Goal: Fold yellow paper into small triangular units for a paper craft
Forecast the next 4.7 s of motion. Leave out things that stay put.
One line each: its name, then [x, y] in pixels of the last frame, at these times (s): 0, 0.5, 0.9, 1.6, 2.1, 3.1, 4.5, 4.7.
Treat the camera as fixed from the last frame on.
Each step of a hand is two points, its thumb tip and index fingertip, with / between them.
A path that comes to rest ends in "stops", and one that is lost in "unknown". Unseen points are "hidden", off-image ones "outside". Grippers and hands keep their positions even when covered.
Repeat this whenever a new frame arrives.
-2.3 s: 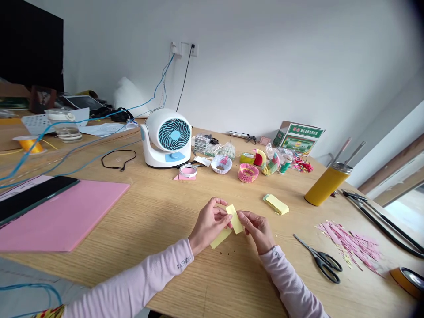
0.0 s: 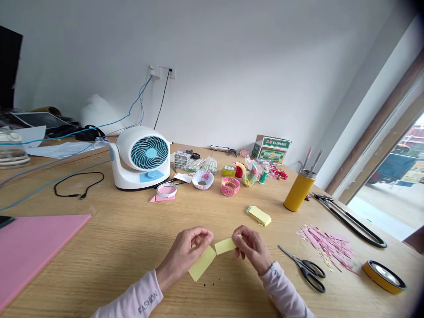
small yellow paper piece: [225, 246] [224, 254] [222, 247] [218, 239] [220, 247] [220, 240] [221, 250] [221, 249]
left hand: [213, 240]/[214, 244] [220, 250]/[218, 260] [218, 244]/[215, 252] [219, 239]/[216, 245] [218, 238]/[217, 246] [226, 247]/[220, 244] [223, 244]/[221, 253] [224, 245]/[221, 255]
right hand: [233, 236]/[234, 241] [220, 245]/[225, 247] [237, 224]/[237, 230] [221, 241]/[221, 241] [224, 240]/[222, 243] [223, 236]/[220, 235] [223, 239]/[217, 248] [223, 239]/[219, 252]

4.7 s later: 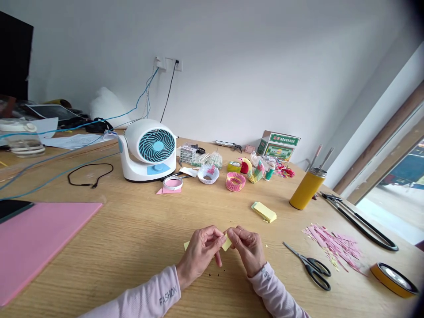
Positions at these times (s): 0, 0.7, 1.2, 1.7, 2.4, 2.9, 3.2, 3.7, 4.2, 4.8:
small yellow paper piece: [227, 242] [228, 240] [228, 243] [223, 234] [223, 236] [222, 229] [220, 246] [224, 240] [220, 227] [221, 227]
left hand: [229, 238]/[226, 247] [226, 232]/[228, 241] [229, 244]/[229, 243] [223, 232]/[220, 237] [224, 232]/[220, 233] [215, 224]/[225, 229] [219, 224]/[223, 242] [222, 234]/[218, 235] [221, 230]/[215, 230] [223, 230]/[218, 231]
right hand: [229, 232]/[224, 245] [233, 230]/[223, 232] [231, 231]/[221, 226] [228, 231]/[222, 225] [226, 236]/[226, 232] [234, 234]/[227, 231] [232, 240]/[226, 240] [233, 249]/[221, 238] [230, 240]/[227, 238] [229, 232]/[230, 236]

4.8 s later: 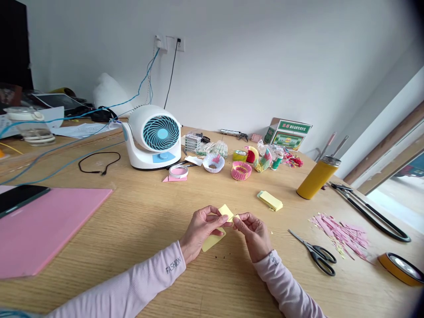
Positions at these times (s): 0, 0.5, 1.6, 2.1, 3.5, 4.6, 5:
small yellow paper piece: [227, 214] [228, 212] [234, 217] [229, 222] [230, 227] [230, 217] [235, 216]
left hand: [229, 216]/[224, 217] [231, 220]/[223, 209] [233, 221]/[232, 225] [231, 219]/[229, 224] [234, 224]/[232, 228] [226, 213]/[222, 214] [231, 218]/[230, 218]
right hand: [235, 219]/[236, 222] [234, 221]/[236, 216] [236, 218]/[235, 212] [237, 222]/[235, 225] [234, 222]/[232, 226] [232, 221]/[232, 216] [234, 221]/[236, 217]

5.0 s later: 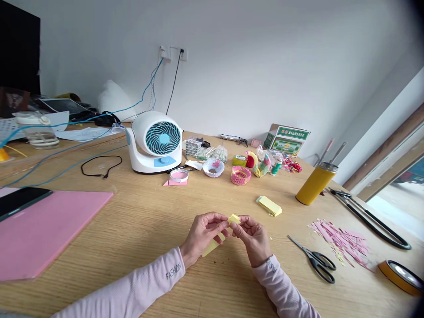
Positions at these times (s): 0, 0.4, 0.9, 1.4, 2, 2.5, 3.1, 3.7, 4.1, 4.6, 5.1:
small yellow paper piece: [234, 220] [235, 223] [232, 225] [224, 219] [220, 214] [221, 216] [224, 222] [225, 224] [227, 225] [229, 228] [228, 222]
black-handled scissors: [314, 258] [314, 258] [314, 258] [314, 258] [309, 254] [243, 239] [240, 244] [242, 247] [242, 252] [272, 250] [311, 261]
left hand: [230, 222]/[229, 222] [232, 227]/[230, 226] [234, 230]/[229, 232] [226, 221]/[224, 228] [221, 218]/[223, 222] [223, 218]/[223, 226] [228, 224]/[226, 233] [229, 226]/[228, 234] [231, 227]/[230, 235] [229, 226]/[234, 236] [225, 222]/[234, 221]
right hand: [233, 225]/[235, 222] [233, 226]/[235, 230] [234, 227]/[234, 235] [309, 245]/[306, 239] [322, 264]/[308, 251] [243, 251]/[239, 238] [237, 253]/[235, 244] [238, 255]/[237, 246] [238, 259]/[238, 250] [267, 256]/[268, 245] [319, 262]/[321, 268]

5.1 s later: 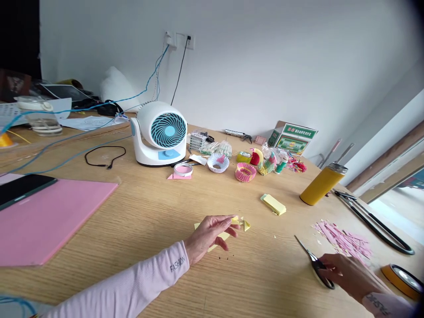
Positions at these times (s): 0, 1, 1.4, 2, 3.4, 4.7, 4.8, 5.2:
left hand: [233, 220]/[241, 219] [231, 219]/[230, 219] [232, 223]/[234, 227] [235, 218]/[235, 223] [234, 219]/[235, 225] [233, 219]/[230, 225] stops
right hand: [323, 263]/[324, 269] [234, 223]/[235, 230] [236, 227]/[234, 222] [232, 223]/[235, 221] [235, 222]/[237, 215] [233, 223]/[233, 228] [233, 223]/[233, 228] [231, 222]/[229, 227]

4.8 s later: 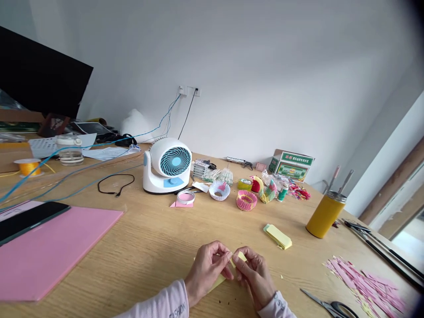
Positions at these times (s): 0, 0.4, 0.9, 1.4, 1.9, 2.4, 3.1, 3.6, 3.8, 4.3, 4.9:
small yellow paper piece: [238, 258] [237, 256] [236, 255] [231, 260] [230, 263] [232, 259] [231, 261] [232, 261] [232, 262] [233, 258] [235, 256]
right hand: [234, 255]/[234, 262] [232, 255]/[231, 261] [235, 255]/[234, 257] [237, 256]/[235, 255] [235, 260]/[235, 267] [237, 257]/[239, 255] [237, 257]/[236, 252] [238, 256]/[238, 247] [239, 253]/[235, 252] [238, 253]/[237, 256] [241, 253]/[239, 256]

